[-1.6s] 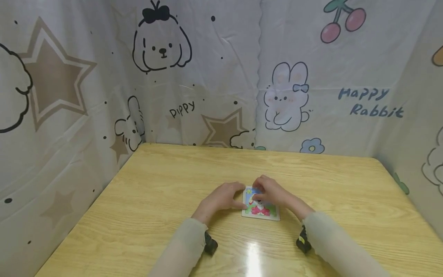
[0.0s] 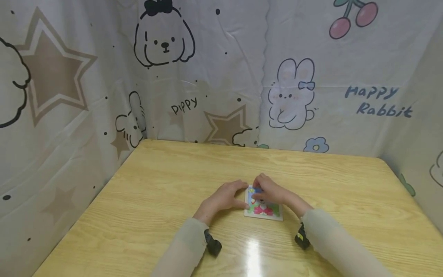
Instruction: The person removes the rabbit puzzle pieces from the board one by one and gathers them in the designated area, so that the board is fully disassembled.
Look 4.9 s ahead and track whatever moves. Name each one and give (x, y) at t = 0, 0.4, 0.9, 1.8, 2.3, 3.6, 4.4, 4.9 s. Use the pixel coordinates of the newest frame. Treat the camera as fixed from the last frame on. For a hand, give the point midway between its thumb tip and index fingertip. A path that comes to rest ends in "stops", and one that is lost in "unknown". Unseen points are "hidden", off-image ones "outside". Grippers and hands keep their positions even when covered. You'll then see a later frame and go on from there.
blue and yellow corner puzzle piece: (253, 191) (253, 190) (253, 189) (256, 190) (267, 191) (291, 196) (291, 196) hidden
right hand: (252, 190) (252, 189) (251, 188) (258, 186) (268, 187) (292, 192) (290, 191) (280, 190)

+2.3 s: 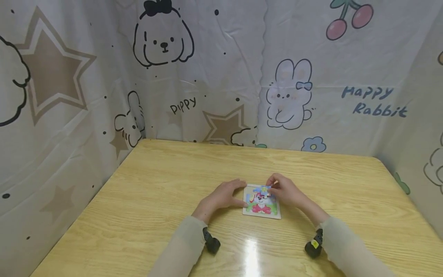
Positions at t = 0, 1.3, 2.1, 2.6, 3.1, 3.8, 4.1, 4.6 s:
blue and yellow corner puzzle piece: (266, 190) (289, 195) (289, 195) hidden hidden hidden hidden hidden
right hand: (267, 186) (289, 191) (288, 190) (279, 189) (261, 188) (254, 190) stops

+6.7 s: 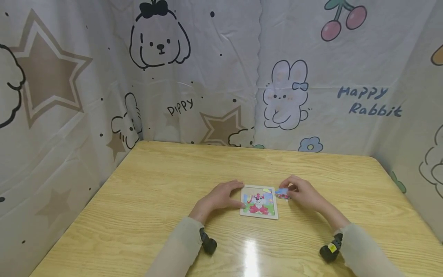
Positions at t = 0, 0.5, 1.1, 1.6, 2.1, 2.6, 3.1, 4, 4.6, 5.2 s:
blue and red edge puzzle piece: (282, 192) (294, 194) (300, 194) (300, 194) (298, 194) hidden hidden (301, 195) stops
right hand: (282, 189) (292, 190) (299, 191) (298, 191) (295, 189) (275, 190) (264, 193) stops

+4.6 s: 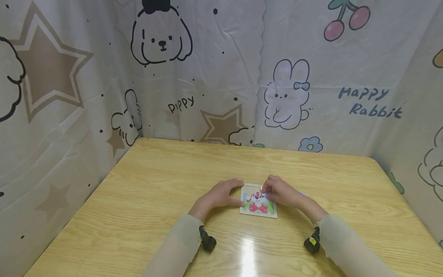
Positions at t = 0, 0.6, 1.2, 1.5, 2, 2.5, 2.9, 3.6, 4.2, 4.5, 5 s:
puzzle piece with pale yellow patch: (267, 191) (266, 190) (266, 190) (267, 190) (270, 191) (282, 192) (294, 193) (314, 196) stops
right hand: (263, 193) (262, 192) (262, 189) (264, 187) (268, 185) (279, 185) (292, 187) (311, 190) (314, 191) (314, 192) (300, 189)

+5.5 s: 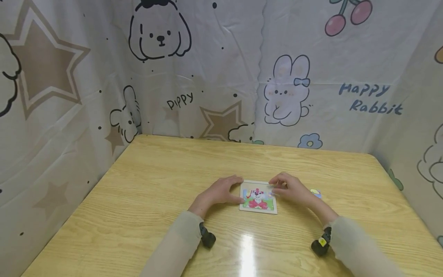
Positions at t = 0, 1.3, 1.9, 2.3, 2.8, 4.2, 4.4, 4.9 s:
blue puzzle piece with orange stripe: (248, 193) (248, 193) (247, 192) (247, 192) (250, 191) (282, 200) (285, 201) (287, 202)
right hand: (270, 186) (247, 190) (247, 189) (248, 189) (251, 187) (282, 195) (285, 196) (286, 197)

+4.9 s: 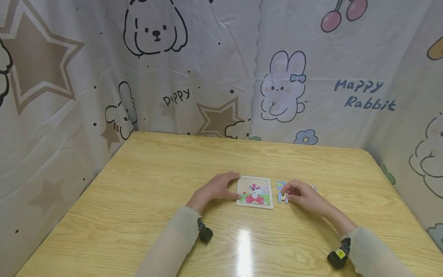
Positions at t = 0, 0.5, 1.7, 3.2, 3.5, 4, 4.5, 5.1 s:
rabbit face puzzle piece: (255, 190) (255, 190) (255, 191) (262, 187) (269, 189) (282, 192) (293, 196) (299, 198)
right hand: (282, 193) (281, 193) (252, 187) (262, 183) (269, 185) (281, 187) (292, 191) (298, 193)

